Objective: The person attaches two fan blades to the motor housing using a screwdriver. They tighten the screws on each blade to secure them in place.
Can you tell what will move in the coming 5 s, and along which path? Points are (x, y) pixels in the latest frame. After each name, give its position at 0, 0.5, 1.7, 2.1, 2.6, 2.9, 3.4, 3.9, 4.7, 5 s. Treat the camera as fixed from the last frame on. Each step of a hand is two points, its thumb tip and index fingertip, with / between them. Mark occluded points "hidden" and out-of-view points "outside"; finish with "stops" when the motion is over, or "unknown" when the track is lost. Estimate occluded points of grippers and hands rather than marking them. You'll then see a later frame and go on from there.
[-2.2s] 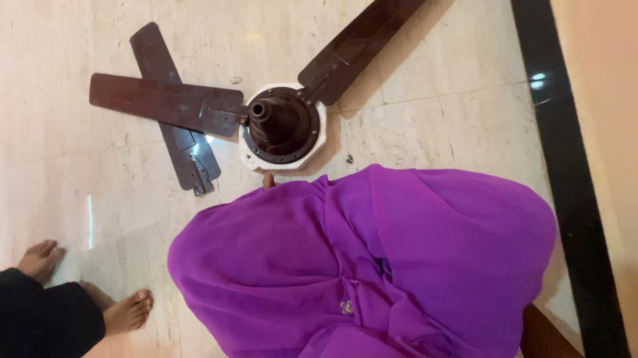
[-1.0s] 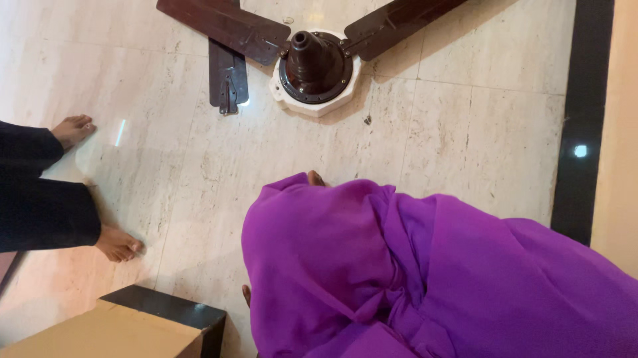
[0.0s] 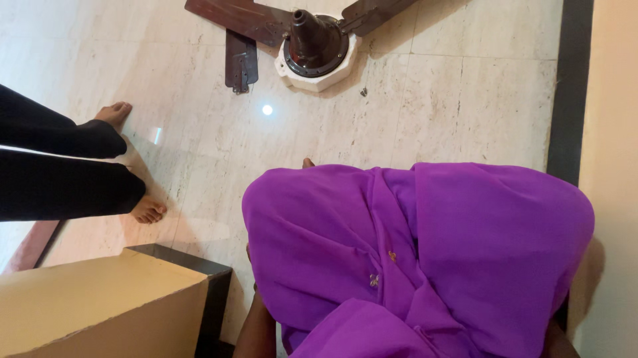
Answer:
brown fan motor with two attached blades: (316, 46) (316, 46) (316, 46) (316, 46) (316, 46) (316, 46) (316, 46) (324, 36) (346, 52) (348, 60)
white foam base: (316, 56) (316, 56) (316, 56) (316, 56) (316, 56) (316, 56) (316, 56) (326, 41) (349, 56) (349, 65)
yellow-handled screwdriver: hidden hidden (431, 109) (407, 93) (418, 90) (424, 88) (398, 82) (403, 82) (425, 97) (424, 96)
small metal screws: (364, 92) (364, 92) hidden hidden hidden hidden (388, 53) hidden hidden hidden
left hand: (247, 219)/(249, 216) (247, 154)/(241, 149) (279, 76)/(267, 74) (272, 74)/(270, 69) (271, 72)/(270, 68) (268, 70)/(270, 68) (277, 64)/(283, 64) (286, 65)/(290, 60) (305, 75)/(304, 74) (254, 65)/(214, 51)
right hand: (519, 244)/(520, 262) (550, 262)/(547, 285) (390, 104)/(392, 99) (396, 89)/(401, 90) (401, 97)/(414, 94) (408, 89)/(417, 88) (386, 53)/(379, 42) (380, 55)/(382, 54) (398, 67)/(399, 66) (401, 66)/(398, 60)

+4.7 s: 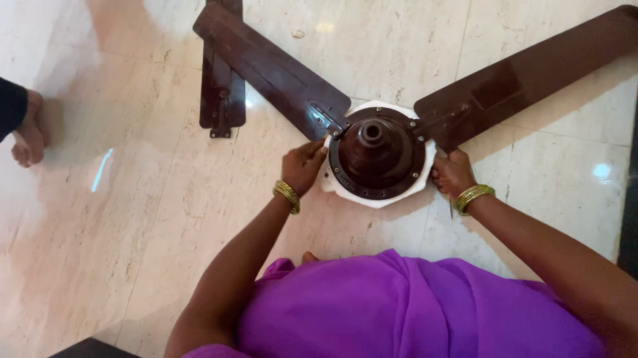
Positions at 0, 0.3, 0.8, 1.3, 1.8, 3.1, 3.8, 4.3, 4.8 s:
brown fan motor with two attached blades: (376, 152) (377, 154) (381, 152) (390, 148) (387, 141) (411, 152) stops
white foam base: (379, 156) (377, 159) (381, 157) (390, 153) (385, 147) (407, 160) stops
loose brown fan blade: (223, 68) (223, 68) (218, 66) (226, 111) (230, 138) (242, 152) stops
yellow-handled screwdriver: (450, 199) (450, 201) (454, 204) (454, 206) (433, 209) (439, 256) hidden hidden hidden
small metal screws: hidden hidden hidden hidden hidden (431, 221) (400, 189) (382, 171) (386, 175)
left hand: (318, 146)/(316, 140) (256, 117)/(208, 94) (246, 111)/(203, 109) (271, 159)/(241, 173) (286, 178)/(262, 187) (380, 175)/(402, 186) (353, 150)/(359, 149) (380, 163)/(393, 152) (407, 172)/(407, 172)
right hand: (425, 156)/(426, 152) (430, 158)/(427, 148) (436, 159)/(435, 156) (446, 143)/(443, 147) (450, 150)/(443, 156) (439, 228)/(417, 199) (492, 202)/(482, 182) (460, 205)/(458, 193) (446, 210)/(443, 201)

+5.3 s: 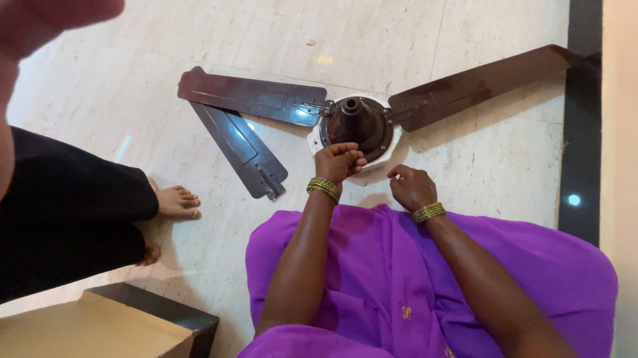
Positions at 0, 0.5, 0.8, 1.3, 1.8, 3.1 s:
yellow-handled screwdriver: hidden hidden (399, 178) (397, 172) (395, 167) (406, 163)
small metal screws: (349, 155) (353, 158) (363, 158) (368, 162) (367, 163) hidden
left hand: (355, 149)/(355, 145) (353, 139)/(358, 146) (341, 127)/(366, 138) (353, 127)/(376, 142) (367, 146)/(374, 160) (366, 142)/(367, 138)
right hand: (391, 179)/(389, 175) (390, 178)/(388, 173) (381, 166)/(383, 155) (373, 163)/(375, 156) (379, 160)/(382, 157) (385, 155)/(383, 157)

